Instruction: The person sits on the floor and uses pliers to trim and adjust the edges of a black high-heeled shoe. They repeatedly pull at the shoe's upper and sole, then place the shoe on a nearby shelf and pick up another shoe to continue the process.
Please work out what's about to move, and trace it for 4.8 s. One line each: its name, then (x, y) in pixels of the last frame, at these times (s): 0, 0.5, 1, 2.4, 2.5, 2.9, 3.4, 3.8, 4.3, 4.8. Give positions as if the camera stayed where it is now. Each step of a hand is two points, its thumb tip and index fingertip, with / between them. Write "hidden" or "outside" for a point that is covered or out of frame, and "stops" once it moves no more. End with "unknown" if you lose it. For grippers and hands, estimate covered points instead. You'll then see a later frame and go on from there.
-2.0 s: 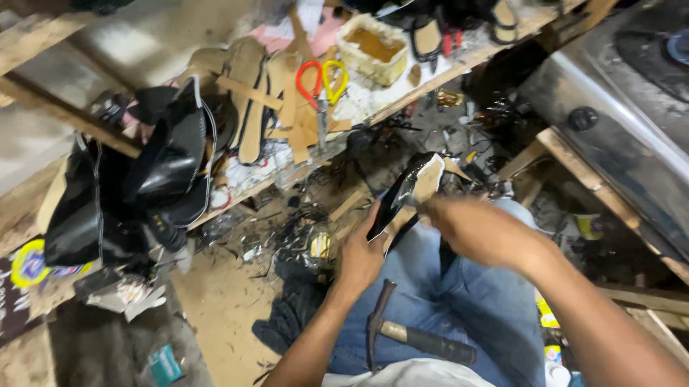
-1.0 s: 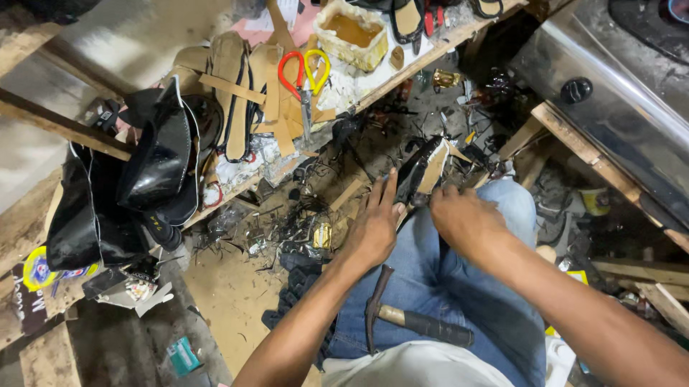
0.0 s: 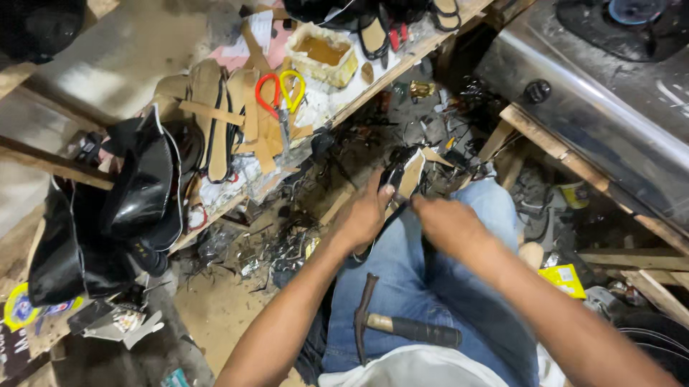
black shoe on a wooden last: (399, 187) (385, 205) (384, 215) (390, 214) (396, 216) (424, 199) (580, 159) outside outside (544, 224)
metal pincer pliers: (403, 201) (483, 332) stops
left hand: (388, 187)/(377, 167) (391, 183)/(373, 168) (393, 197)/(389, 185) (339, 166)/(401, 172) (344, 164)/(411, 172) (388, 168)/(408, 170) (401, 200)/(404, 194) (382, 199)/(388, 192) (382, 194)/(389, 188) (483, 226)/(459, 153)
right hand: (423, 213)/(425, 208) (466, 293)/(468, 256) (401, 225)/(397, 178) (433, 243)/(417, 221) (435, 250)/(421, 226) (412, 254)/(441, 209) (628, 177)/(557, 165) outside outside (611, 211)/(569, 207)

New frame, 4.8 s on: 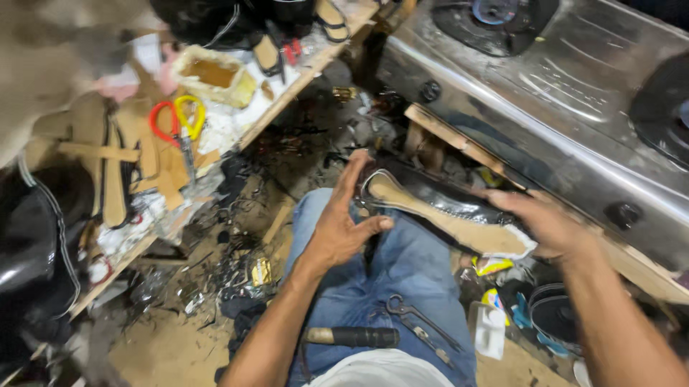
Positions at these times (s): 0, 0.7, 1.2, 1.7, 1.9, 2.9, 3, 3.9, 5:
black shoe on a wooden last: (447, 213) (347, 214) (349, 220) (358, 218) (356, 223) (359, 222) (361, 224) (357, 225) (347, 219)
left hand: (389, 226)/(357, 160) (307, 214)/(314, 197) (309, 209)/(315, 199) (305, 208)/(313, 198) (308, 220)/(310, 201) (313, 222)/(310, 201) (312, 222)/(308, 200) (319, 217)/(310, 201) (331, 219)/(310, 194)
right hand: (493, 193)/(466, 194) (328, 244)/(320, 205) (331, 240)/(330, 199) (332, 242)/(319, 205) (330, 242)/(320, 205) (329, 243)/(317, 209) (330, 241)/(317, 206) (334, 244)/(316, 208) (336, 238)/(334, 176)

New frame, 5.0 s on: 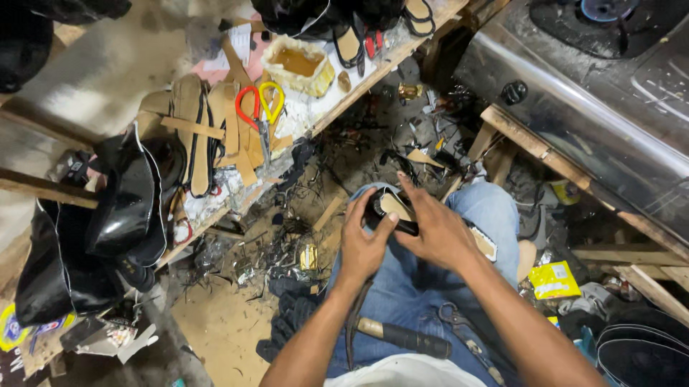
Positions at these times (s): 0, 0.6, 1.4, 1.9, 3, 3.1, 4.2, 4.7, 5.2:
black shoe on a wooden last: (411, 217) (432, 224) (421, 215) (422, 220) (436, 228) (429, 229) (388, 309) stops
hammer with black-wrapped handle: (388, 333) (388, 333) (440, 212) (438, 232) (400, 336) stops
left hand: (395, 215)/(376, 188) (399, 222)/(388, 185) (406, 234)/(389, 188) (413, 232)/(394, 194) (405, 245)/(392, 201) (403, 245)/(391, 202) (379, 203)/(394, 220) (383, 207)/(395, 224) (385, 209)/(409, 228)
right hand: (398, 235)/(404, 173) (392, 257)/(404, 241) (441, 221)/(430, 195) (424, 227)/(416, 203) (415, 300)/(417, 252) (426, 277)/(439, 226) (404, 234)/(395, 228) (407, 248)/(394, 234) (406, 243)/(397, 233)

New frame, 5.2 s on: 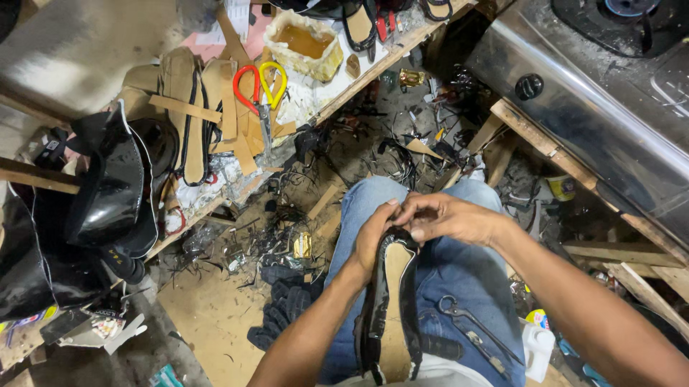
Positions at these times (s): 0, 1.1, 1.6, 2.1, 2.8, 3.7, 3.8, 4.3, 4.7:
left hand: (390, 201)/(413, 222) (382, 203)/(392, 224) (391, 203)/(401, 223) (387, 204)/(397, 223) (387, 205)/(399, 227) (391, 205)/(402, 226) (388, 206)/(399, 226) (405, 223)/(408, 229) (393, 238)/(398, 229)
right hand: (413, 239)/(402, 227) (401, 260)/(404, 227) (409, 235)/(409, 228) (415, 243)/(404, 229) (409, 246)/(405, 233) (412, 246)/(410, 234) (413, 244)/(409, 235) (420, 243)/(415, 229) (412, 254)/(403, 232)

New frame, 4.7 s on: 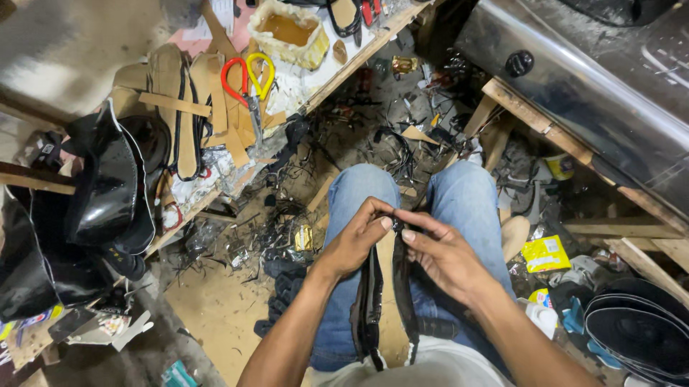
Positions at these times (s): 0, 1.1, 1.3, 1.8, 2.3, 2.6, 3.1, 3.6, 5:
black shoe on a wooden last: (385, 296) (393, 264) (417, 192) (447, 196) (439, 198) (440, 197) (424, 194) (439, 189) (446, 200)
hammer with black-wrapped handle: (426, 325) (426, 325) (426, 325) (387, 310) (448, 216) (448, 208) (458, 177) (424, 192) (555, 183)
left hand: (388, 222)/(393, 214) (383, 186)/(389, 174) (357, 175)/(364, 160) (416, 228)/(399, 187) (408, 217)/(394, 184) (409, 215)/(393, 179) (407, 215)/(387, 175) (408, 215)/(388, 176) (443, 230)/(433, 172)
right hand: (408, 237)/(398, 217) (411, 227)/(412, 200) (416, 247)/(420, 213) (387, 320)/(379, 299) (444, 236)/(449, 218) (444, 226)/(453, 206) (450, 187)/(448, 178) (407, 199)/(418, 190) (566, 205)/(529, 208)

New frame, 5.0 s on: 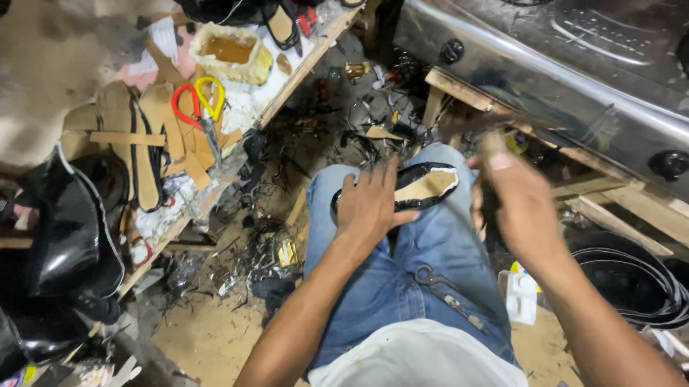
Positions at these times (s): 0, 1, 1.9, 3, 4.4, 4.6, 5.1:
black shoe on a wooden last: (409, 188) (337, 155) (387, 175) (384, 246) (347, 198) (351, 208) (370, 197)
hammer with black-wrapped handle: (493, 151) (373, 308) (381, 305) stops
metal pincer pliers: (448, 295) (448, 295) hidden (425, 275) (387, 237) (385, 241) (400, 214)
left hand: (409, 215)/(389, 162) (303, 136)/(366, 137) (331, 163)/(397, 157) (330, 140)/(342, 153) (311, 160)/(320, 133) (296, 155)/(339, 149) (365, 162)/(379, 159)
right hand: (505, 169)/(477, 178) (379, 318)/(373, 296) (387, 253)/(419, 193) (428, 285)/(437, 269) (378, 242)/(378, 234) (379, 241)/(368, 247) (389, 224)/(389, 229)

